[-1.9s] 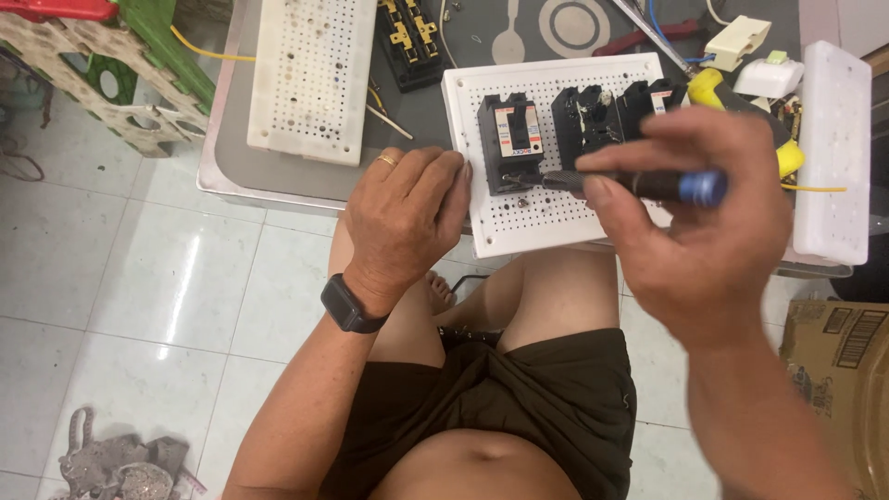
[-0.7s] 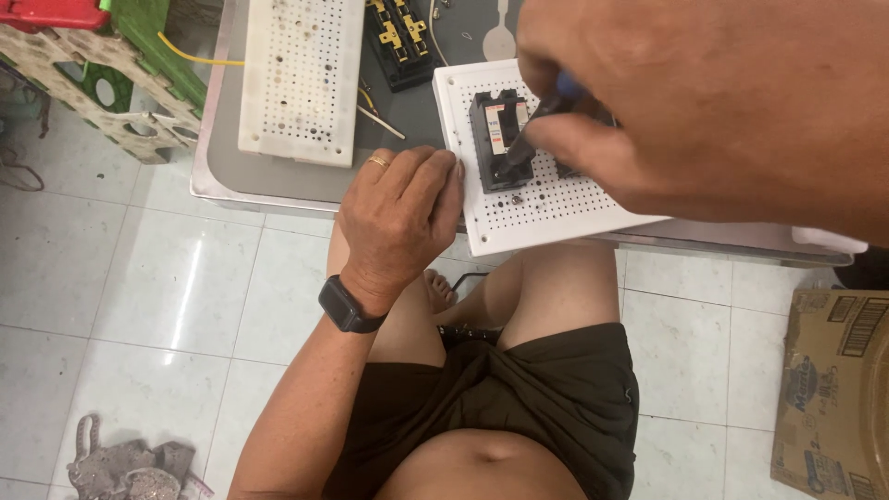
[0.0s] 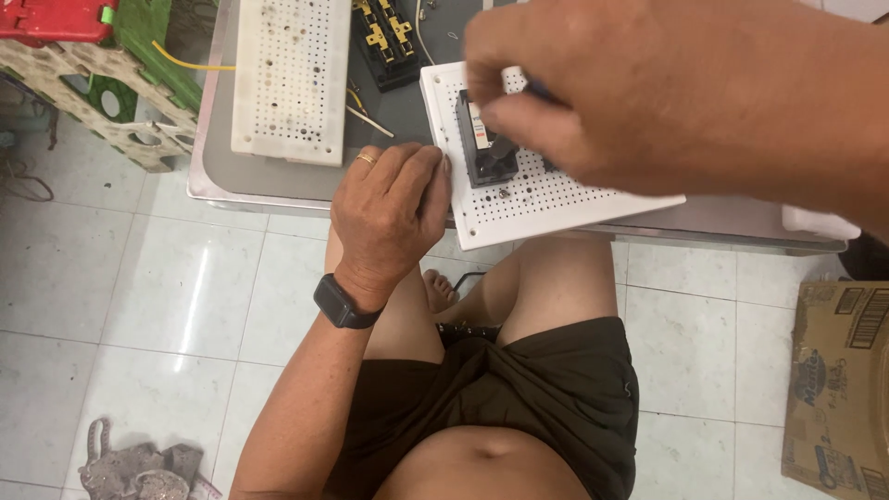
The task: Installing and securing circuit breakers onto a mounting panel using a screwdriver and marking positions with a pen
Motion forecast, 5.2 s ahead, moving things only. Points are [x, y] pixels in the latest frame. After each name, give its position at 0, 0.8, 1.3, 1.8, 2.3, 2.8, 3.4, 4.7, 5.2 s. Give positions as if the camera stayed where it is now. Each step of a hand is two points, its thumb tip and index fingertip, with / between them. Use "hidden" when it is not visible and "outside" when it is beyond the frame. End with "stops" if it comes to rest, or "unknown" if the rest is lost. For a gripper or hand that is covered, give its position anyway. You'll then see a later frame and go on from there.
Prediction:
left hand: [440, 153]/[436, 161] [441, 154]/[437, 164] [440, 151]/[436, 159] [438, 151]/[437, 158] [446, 159]/[445, 155] [502, 190]/[478, 93] [498, 197]/[465, 80] [492, 194]/[462, 87] [497, 196]/[468, 87]
right hand: [497, 108]/[522, 95] [494, 114]/[462, 147] [512, 116]/[515, 117] [504, 115]/[575, 87] [483, 109]/[592, 79] [467, 105]/[515, 100] [488, 119]/[504, 101] [528, 97]/[496, 84] [518, 123]/[509, 126]

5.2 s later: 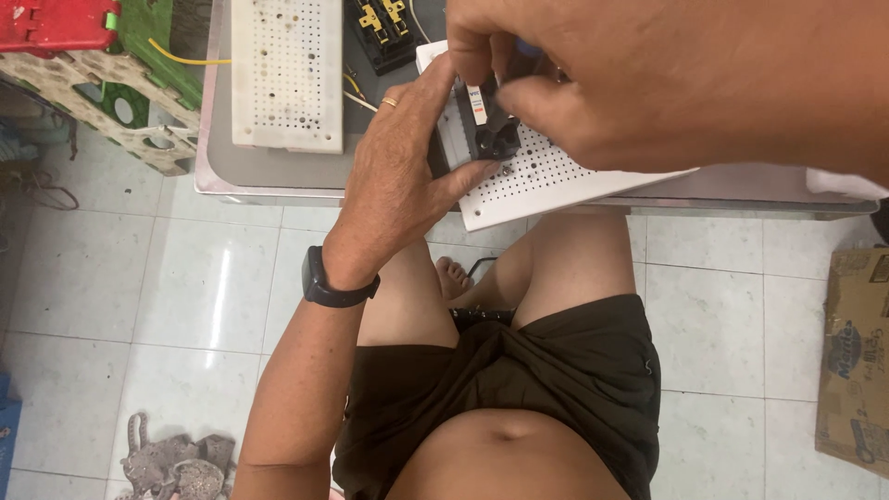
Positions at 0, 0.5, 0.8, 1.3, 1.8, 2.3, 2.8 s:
black screwdriver with blue cap: [514, 81] [522, 67] [506, 116] [515, 62] [510, 79] [511, 68] [524, 65]
right hand: [506, 83]/[497, 86] [516, 74]/[537, 58] [477, 104]/[559, 69] [478, 71]/[480, 57] [505, 77]/[471, 62] [544, 31]/[536, 51] [492, 62]/[485, 50]

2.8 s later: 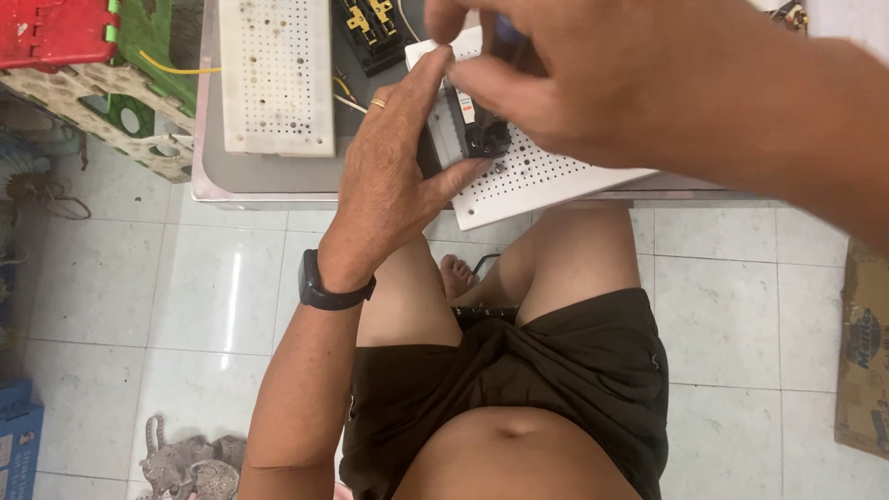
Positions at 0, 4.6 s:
white perforated panel with circuit breakers: [535, 156] [543, 137]
right hand: [473, 56]/[466, 45] [472, 114]/[499, 79]

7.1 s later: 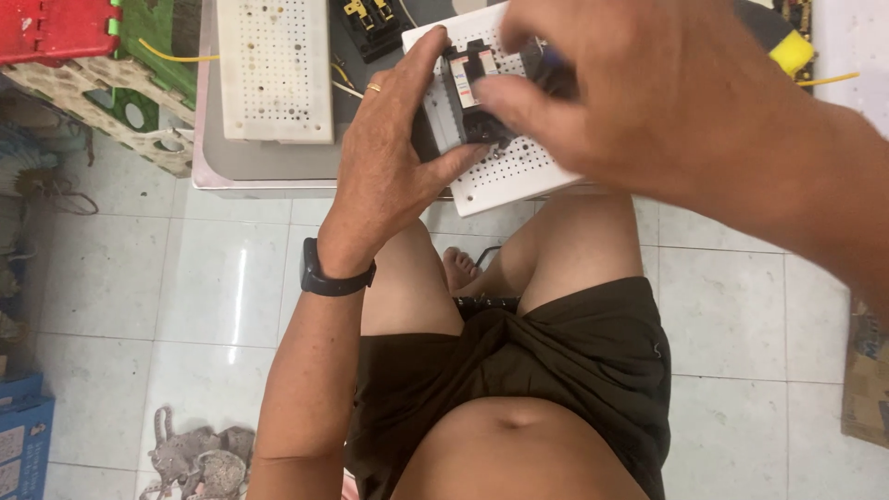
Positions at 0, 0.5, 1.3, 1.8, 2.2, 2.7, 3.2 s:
black screwdriver with blue cap: [545, 81] [523, 79] [506, 94] [509, 91] [509, 83] [519, 81] [533, 78]
white perforated panel with circuit breakers: [525, 147] [512, 154] [509, 159] [501, 159] [500, 159] [509, 156] [520, 138]
right hand: [498, 83]/[539, 63] [490, 66]/[482, 59] [512, 83]/[456, 67] [487, 72]/[503, 73] [512, 62]/[490, 60] [512, 60]/[482, 48] [542, 76]/[475, 32]

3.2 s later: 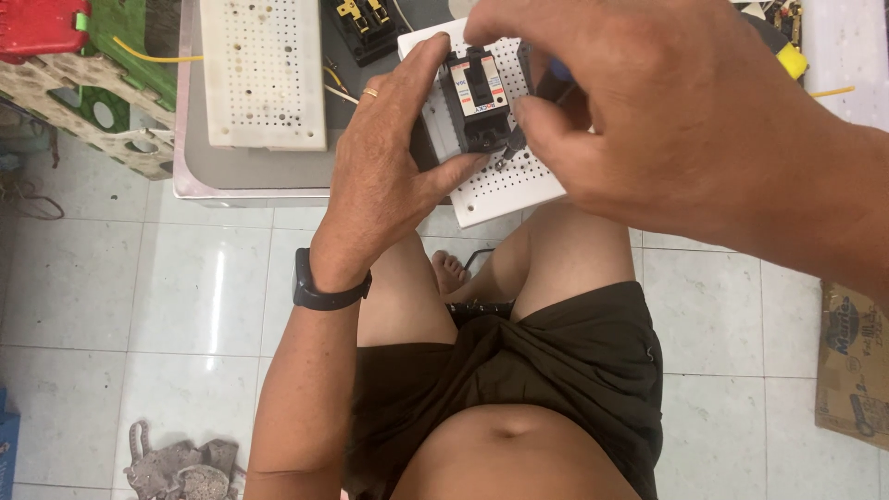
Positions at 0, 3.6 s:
black screwdriver with blue cap: [545, 94] [539, 51]
white perforated panel with circuit breakers: [522, 150] [542, 129]
right hand: [554, 92]/[486, 46] [536, 96]/[560, 86]

